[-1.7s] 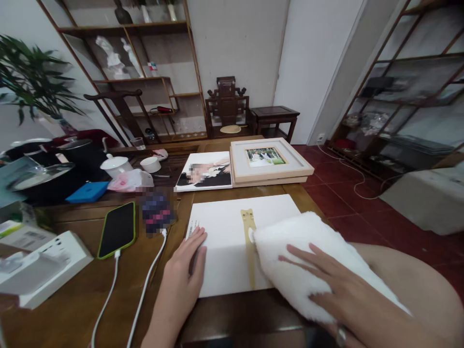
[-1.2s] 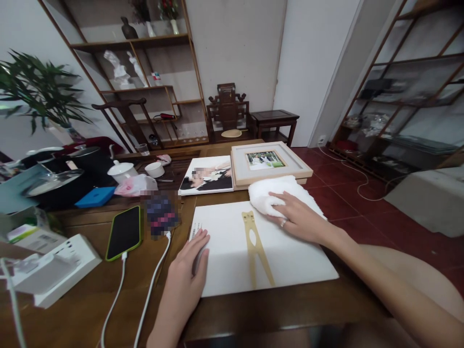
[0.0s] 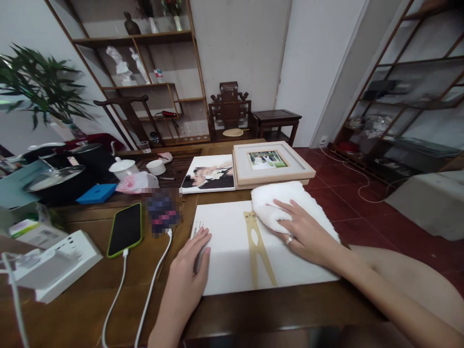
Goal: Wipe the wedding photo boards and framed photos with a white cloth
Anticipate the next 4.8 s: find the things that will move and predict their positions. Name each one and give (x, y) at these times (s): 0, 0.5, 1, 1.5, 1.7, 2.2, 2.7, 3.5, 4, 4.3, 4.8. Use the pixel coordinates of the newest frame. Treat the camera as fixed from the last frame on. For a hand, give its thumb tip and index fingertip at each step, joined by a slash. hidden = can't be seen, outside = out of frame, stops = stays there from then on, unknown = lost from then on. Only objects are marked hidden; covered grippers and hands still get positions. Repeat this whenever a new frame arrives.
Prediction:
white cloth: (291, 211) (321, 276) (286, 212) (280, 244) (273, 273) (258, 207) (269, 279) (249, 229) (257, 231) (247, 213) (248, 262)
left hand: (210, 251)/(213, 237) (210, 250)/(212, 237) (210, 250)/(213, 237) (209, 250)/(213, 236) (210, 251)/(213, 236) (209, 250)/(213, 236) (210, 251)/(213, 236) (206, 249)/(211, 234) (209, 250)/(213, 236) (201, 249)/(205, 227) (198, 251)/(205, 228)
right hand: (281, 232)/(275, 233) (315, 322)/(303, 327) (267, 227)/(260, 225) (269, 285)/(256, 276) (268, 338)/(267, 337) (247, 226)/(239, 223) (247, 325)/(244, 324) (231, 273)/(228, 265) (248, 270)/(238, 260) (226, 241)/(223, 234) (235, 323)/(228, 311)

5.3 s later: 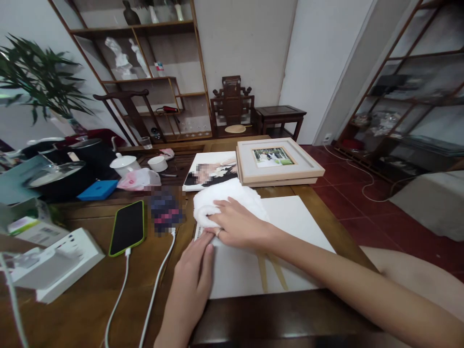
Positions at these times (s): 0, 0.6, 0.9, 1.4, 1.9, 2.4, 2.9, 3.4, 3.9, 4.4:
white cloth: (229, 208) (296, 207) (316, 248) (301, 209) (322, 231) (309, 217) (331, 257) (297, 205) (353, 289) (293, 205)
right hand: (211, 227)/(212, 227) (285, 219)/(278, 220) (305, 269)/(287, 263) (306, 240)/(300, 241) (333, 272)/(311, 267) (307, 245)/(296, 248) (330, 300)/(303, 291) (281, 225)/(277, 226) outside/(330, 346) (278, 228)/(277, 227)

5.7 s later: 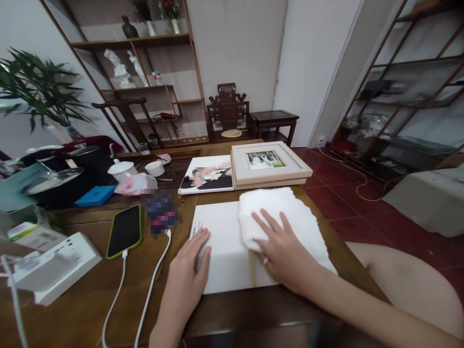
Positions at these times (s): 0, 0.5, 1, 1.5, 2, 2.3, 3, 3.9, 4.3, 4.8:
white cloth: (280, 225) (267, 239) (259, 224) (254, 225) (254, 260) (258, 265) (239, 282) (237, 204) (298, 222) (292, 222)
left hand: (210, 250)/(211, 234) (211, 250)/(211, 234) (210, 249)/(212, 234) (210, 248)/(212, 234) (203, 248)/(209, 235) (205, 249)/(211, 236) (170, 243)/(182, 226) (209, 249)/(212, 237) stops
right hand: (259, 254)/(253, 246) (256, 284)/(246, 272) (241, 262)/(235, 252) (244, 259)/(234, 248) (222, 311)/(220, 290) (243, 319)/(232, 302) outside/(210, 335) (219, 221)/(219, 218) (295, 247)/(285, 249) (295, 255)/(292, 258)

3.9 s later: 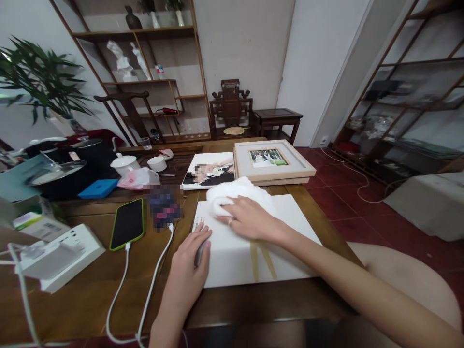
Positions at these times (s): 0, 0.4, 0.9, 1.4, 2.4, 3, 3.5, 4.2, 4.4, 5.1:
white cloth: (239, 200) (300, 220) (293, 220) (297, 221) (300, 231) (290, 222) (280, 244) (257, 203) (259, 214) (252, 205)
right hand: (221, 216)/(220, 214) (296, 244)/(286, 246) (295, 252)/(293, 254) (297, 249)/(283, 251) (294, 264)/(286, 266) (284, 252)/(282, 254) (263, 286)/(257, 279) (239, 220)/(236, 217) (244, 241)/(238, 238) (230, 227)/(230, 222)

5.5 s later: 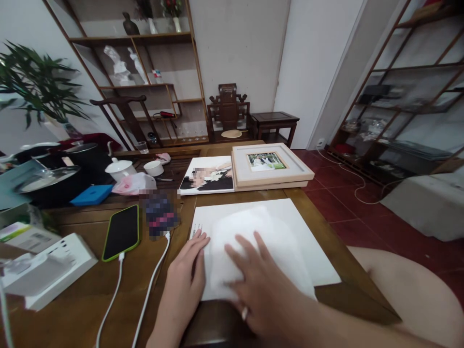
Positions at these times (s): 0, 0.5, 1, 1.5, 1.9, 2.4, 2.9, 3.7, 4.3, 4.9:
white cloth: (257, 259) (252, 219) (242, 273) (226, 210) (256, 206) (304, 246) (289, 206) (312, 253) (313, 234) (299, 228)
left hand: (204, 253)/(211, 240) (204, 252)/(211, 241) (186, 251)/(191, 226) (208, 252)/(210, 237) stops
right hand: (226, 302)/(222, 285) (229, 244)/(227, 237) (209, 336)/(211, 321) (206, 232)/(208, 228) (234, 220)/(235, 218) (297, 280)/(282, 275) (283, 229)/(282, 230) (318, 292)/(300, 286) (312, 269)/(294, 265) (300, 259)/(283, 256)

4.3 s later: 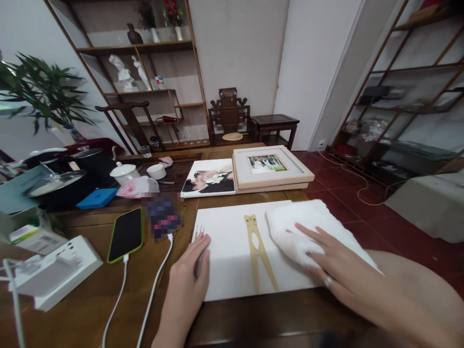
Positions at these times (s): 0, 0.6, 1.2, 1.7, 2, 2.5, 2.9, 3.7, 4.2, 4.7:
white cloth: (313, 235) (299, 229) (307, 280) (272, 217) (271, 224) (264, 234) (255, 220) (253, 219) (247, 273) (233, 211)
left hand: (209, 253)/(211, 240) (209, 253)/(211, 239) (209, 253)/(211, 239) (209, 253)/(211, 239) (209, 252)/(211, 239) (209, 253)/(212, 240) (209, 253)/(212, 239) (208, 252)/(210, 236) (194, 253)/(199, 230) (208, 252)/(211, 238)
right hand: (313, 270)/(295, 267) (301, 260)/(284, 258) (289, 317)/(285, 322) (257, 244)/(253, 242) (255, 256)/(247, 248) (256, 286)/(248, 275) (237, 253)/(230, 243) (233, 243)/(230, 236) (222, 335)/(220, 319) (214, 232)/(213, 229)

